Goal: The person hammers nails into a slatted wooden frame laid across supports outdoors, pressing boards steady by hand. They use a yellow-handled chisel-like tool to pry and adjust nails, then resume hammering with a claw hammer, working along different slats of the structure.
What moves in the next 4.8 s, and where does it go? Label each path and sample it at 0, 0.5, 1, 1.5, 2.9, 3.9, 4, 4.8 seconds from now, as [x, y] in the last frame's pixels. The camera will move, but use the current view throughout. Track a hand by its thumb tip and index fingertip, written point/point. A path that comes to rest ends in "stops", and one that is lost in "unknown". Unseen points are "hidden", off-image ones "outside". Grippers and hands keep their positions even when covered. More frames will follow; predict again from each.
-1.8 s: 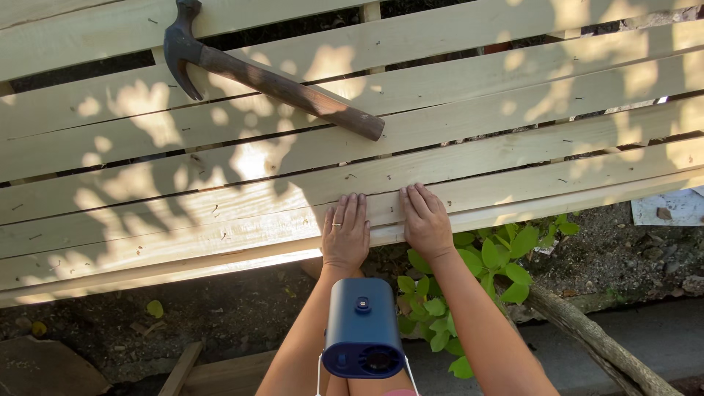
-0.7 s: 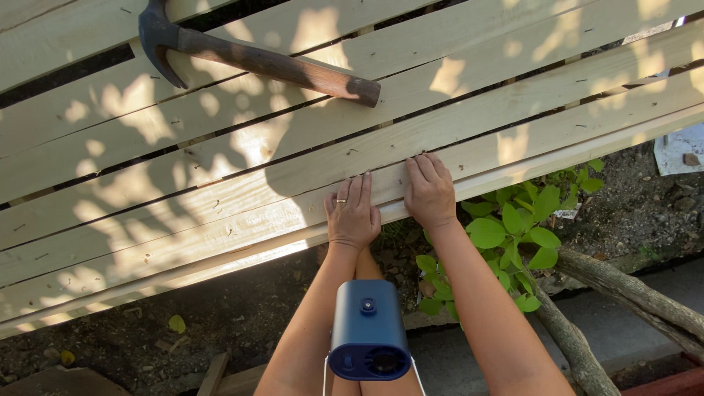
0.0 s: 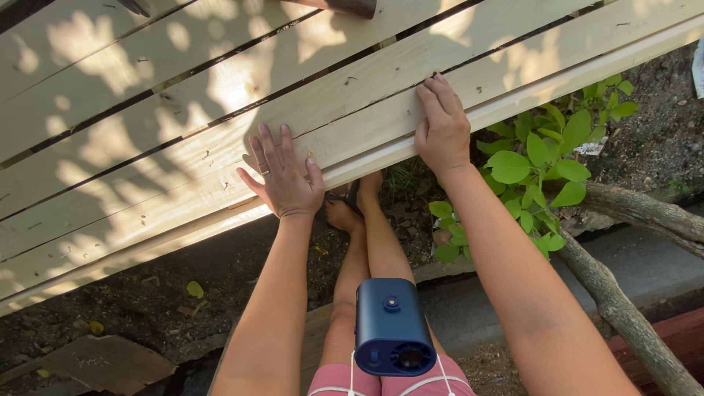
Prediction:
claw hammer with wooden handle: [330, 3] [330, 3] [330, 3] [330, 3] [278, 130] [215, 114] [222, 109] [160, 211]
left hand: [306, 163]/[280, 129] [223, 186]/[188, 168] [208, 199]/[190, 186] [207, 199]/[171, 170] [208, 195]/[177, 170] [211, 182]/[190, 173] [186, 192]/[161, 184] [49, 247]/[25, 233]
right hand: [431, 115]/[419, 87] [344, 131]/[325, 119] [241, 190]/[219, 177] [236, 74]/[200, 35] [230, 164]/[247, 168] [178, 150]/[186, 136] [185, 144]/[192, 131] [110, 255]/[123, 243]

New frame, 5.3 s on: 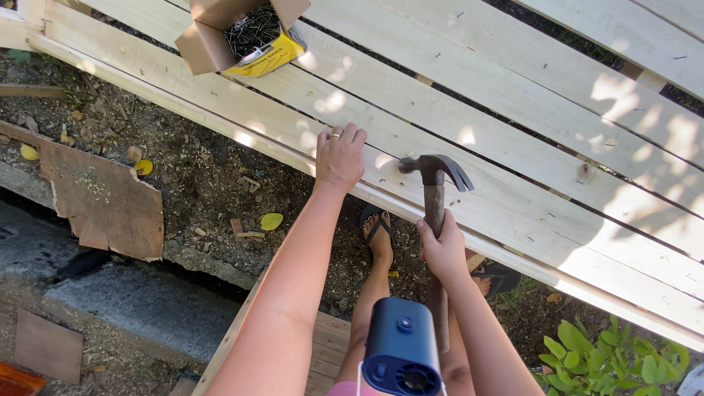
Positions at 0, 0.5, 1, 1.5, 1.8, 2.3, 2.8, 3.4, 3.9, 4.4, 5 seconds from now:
claw hammer with wooden handle: [435, 218] [428, 219] [482, 176] [482, 171] [480, 172] [471, 176] [559, 197] [627, 207] [623, 210] stops
left hand: [358, 150]/[361, 137] [357, 180]/[355, 150] [389, 159]/[385, 123] [403, 159]/[384, 121] [400, 177]/[383, 122] [378, 181]/[377, 129] [464, 170]/[465, 124] [512, 187]/[534, 148] [512, 188]/[535, 150] [524, 192]/[543, 146] [540, 180]/[538, 145]
right hand: [419, 222]/[429, 225] [415, 227]/[427, 218] [465, 177]/[479, 181] [464, 179]/[477, 182] [462, 181]/[473, 185] [452, 187]/[462, 187] [523, 209]/[531, 211] [595, 212]/[591, 225] [588, 217]/[592, 224] stops

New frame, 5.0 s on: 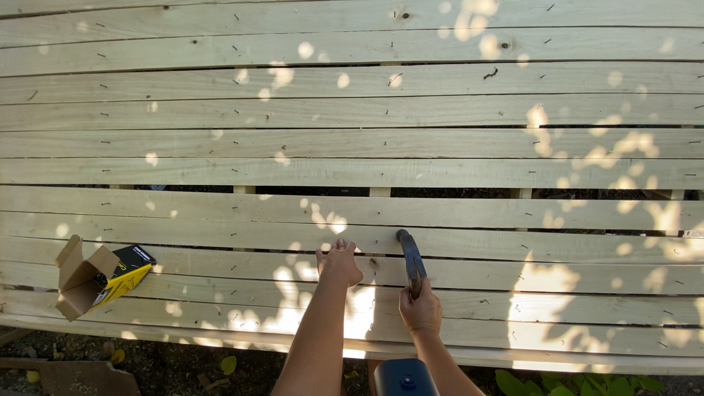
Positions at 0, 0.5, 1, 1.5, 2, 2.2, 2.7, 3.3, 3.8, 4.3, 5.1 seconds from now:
claw hammer with wooden handle: [415, 275] [415, 273] [419, 379] outside outside outside outside outside outside outside outside
left hand: [353, 275]/[350, 244] [359, 288]/[357, 261] [352, 302]/[361, 266] [359, 355]/[363, 300] outside/[453, 362] outside outside outside outside outside outside
right hand: [407, 287]/[414, 286] [408, 288]/[417, 291] [405, 363]/[407, 365] outside outside outside outside outside outside outside outside

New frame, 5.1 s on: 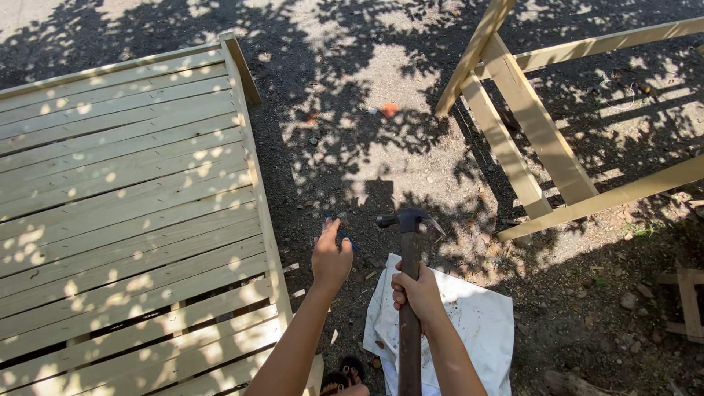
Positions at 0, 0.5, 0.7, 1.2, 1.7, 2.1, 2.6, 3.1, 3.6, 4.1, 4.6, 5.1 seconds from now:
claw hammer with wooden handle: [409, 293] [421, 182] [425, 127] [383, 16] outside outside outside outside outside outside outside outside
left hand: [346, 240]/[336, 219] [381, 152]/[370, 137] [375, 107]/[364, 92] [322, 19]/[306, 12] outside outside outside outside outside [5, 117]/[11, 131] [0, 125]/[13, 151] outside/[17, 151]
right hand: [394, 276]/[399, 268] [407, 172]/[408, 169] [408, 113]/[408, 112] [361, 2]/[358, 6] outside outside outside outside outside outside outside outside

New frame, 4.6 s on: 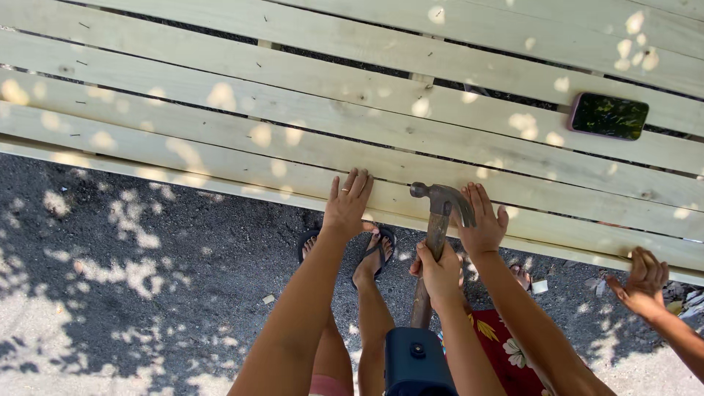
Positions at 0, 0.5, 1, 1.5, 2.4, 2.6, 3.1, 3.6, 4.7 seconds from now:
claw hammer with wooden handle: [432, 251] [429, 254] [424, 242] [427, 247] [440, 252] [433, 249] [445, 251] [434, 254] [415, 249]
left hand: [373, 229]/[368, 174] [376, 229]/[367, 175] [374, 228]/[365, 174] [378, 227]/[365, 175] [377, 226]/[365, 172] [379, 227]/[366, 173] [380, 228]/[371, 174] [381, 227]/[385, 179] [381, 226]/[384, 178]
right hand: [419, 245]/[419, 247] [416, 244]/[423, 248] [413, 250]/[422, 241] [414, 255]/[418, 247] [429, 236]/[431, 248] [418, 243]/[424, 250] [435, 233]/[441, 241] [424, 240]/[429, 243] [404, 252]/[411, 246]

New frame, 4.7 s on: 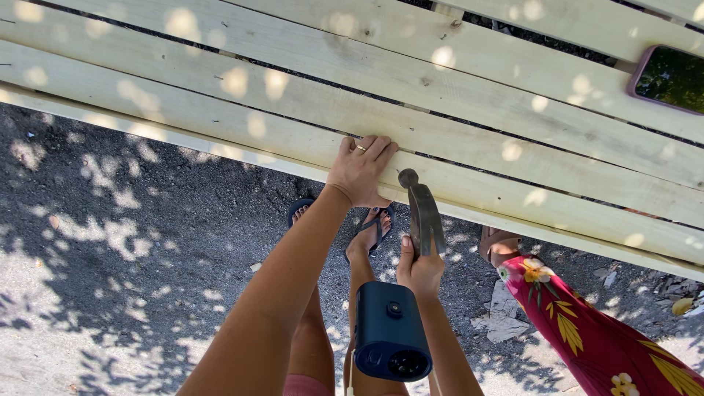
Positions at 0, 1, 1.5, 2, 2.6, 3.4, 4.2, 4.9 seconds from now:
claw hammer with wooden handle: [420, 231] [452, 241] [418, 213] [429, 228] [425, 226] [452, 270] [340, 206] [327, 160]
left hand: [383, 201]/[391, 144] [386, 202]/[393, 145] [386, 200]/[392, 136] [385, 184]/[375, 124] [352, 148]/[354, 116] [368, 242]/[374, 209] [260, 201]/[249, 158] [229, 122]/[231, 92]
right hand: [408, 234]/[416, 227] [423, 232]/[422, 233] [407, 225]/[417, 225] [417, 216]/[427, 218] [410, 225]/[420, 232] [425, 253]/[441, 256] [314, 203]/[325, 202] [308, 157]/[315, 157]

